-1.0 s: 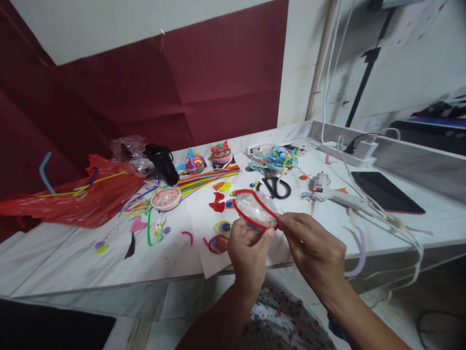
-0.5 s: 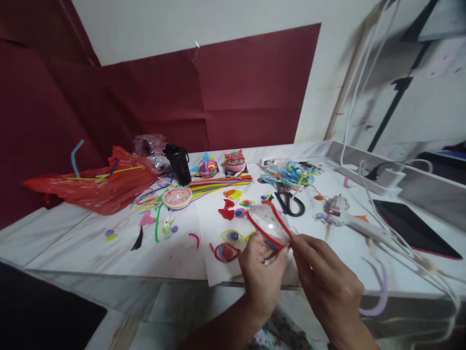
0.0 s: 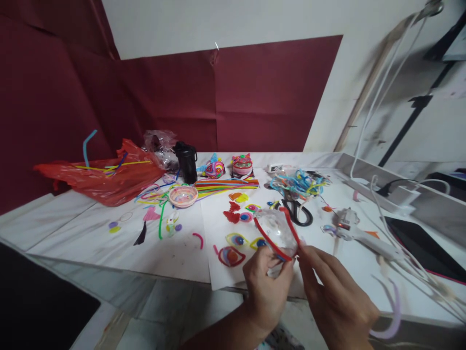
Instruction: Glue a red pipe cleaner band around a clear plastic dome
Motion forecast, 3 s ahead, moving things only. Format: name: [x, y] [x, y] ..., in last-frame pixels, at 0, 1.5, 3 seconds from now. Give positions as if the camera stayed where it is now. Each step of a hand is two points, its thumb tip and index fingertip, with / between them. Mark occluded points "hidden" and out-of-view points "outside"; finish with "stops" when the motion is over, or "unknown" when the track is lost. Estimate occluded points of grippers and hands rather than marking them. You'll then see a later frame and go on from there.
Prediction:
clear plastic dome: [276, 231] [281, 238] [287, 233]
red pipe cleaner: [291, 255] [295, 264] [307, 244]
right hand: [309, 260]/[305, 241] [322, 265]/[291, 225] [329, 246]/[323, 222]

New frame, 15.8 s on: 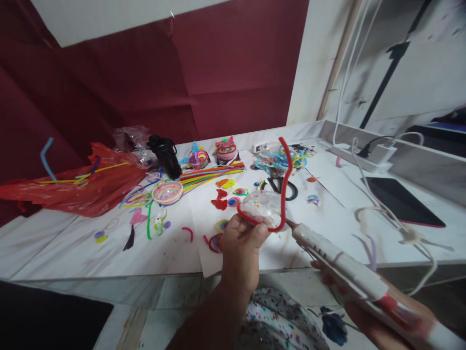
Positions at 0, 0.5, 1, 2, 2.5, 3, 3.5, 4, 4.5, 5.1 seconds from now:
clear plastic dome: [262, 208] [262, 211] [258, 209] [262, 206] [267, 209] [269, 210] [267, 209] [260, 210] [265, 219] [270, 217]
red pipe cleaner: [282, 216] [273, 215] [275, 213] [284, 212] [291, 215] [294, 215] [291, 213] [281, 215] [285, 221] [289, 220]
white hot glue gun: hidden hidden [319, 204] [305, 207] [305, 216] stops
left hand: [268, 223]/[257, 216] [262, 221]/[253, 214] [263, 222]/[253, 214] [270, 221]/[260, 215] [275, 224]/[264, 217] [279, 228]/[266, 217] [278, 228]/[263, 220] [271, 225]/[258, 209] [271, 228]/[264, 211] [288, 238]/[275, 222]

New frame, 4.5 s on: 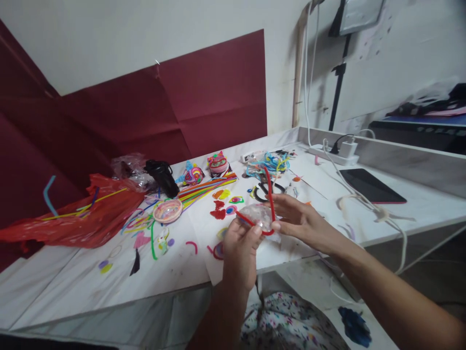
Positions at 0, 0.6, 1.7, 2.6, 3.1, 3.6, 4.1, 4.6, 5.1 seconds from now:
clear plastic dome: [256, 218] [262, 216] [263, 221] [266, 223] [264, 224] [257, 223] [237, 216] [241, 213] [249, 211]
red pipe cleaner: [273, 217] [277, 216] [276, 219] [273, 218] [273, 220] [266, 222] [247, 220] [251, 217] [261, 215]
left hand: [262, 224]/[255, 212] [278, 231]/[266, 220] [279, 236]/[265, 221] [281, 237]/[267, 221] [279, 238]/[266, 222] [269, 237]/[259, 221] [247, 226]/[235, 216] [250, 225]/[238, 218] [260, 222]/[250, 218]
right hand: [272, 225]/[264, 201] [276, 225]/[272, 201] [276, 226]/[271, 198] [276, 224]/[267, 204] [273, 224]/[268, 201] [267, 223]/[258, 203] [263, 231]/[264, 241] [255, 235]/[254, 231] [263, 223]/[263, 225]

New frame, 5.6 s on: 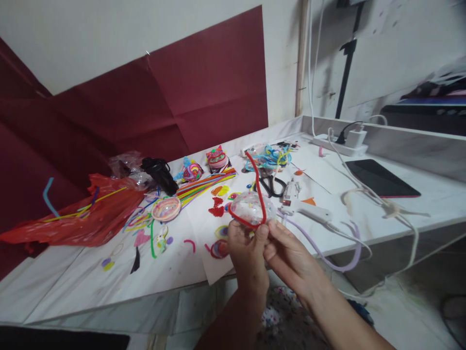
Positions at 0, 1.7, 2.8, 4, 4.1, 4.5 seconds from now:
clear plastic dome: [252, 209] [274, 215] [270, 222] [267, 226] stops
red pipe cleaner: [264, 215] [273, 234] [269, 241] stops
left hand: [266, 224]/[253, 219] [268, 217]/[267, 219] [265, 222]/[264, 228] [252, 223]/[268, 230] [251, 222]/[266, 230] [251, 224]/[261, 228]
right hand: [266, 222]/[263, 222] [281, 226]/[276, 216] [277, 230]/[270, 217] [281, 231]/[272, 218] [281, 231]/[273, 217] [283, 230]/[277, 215]

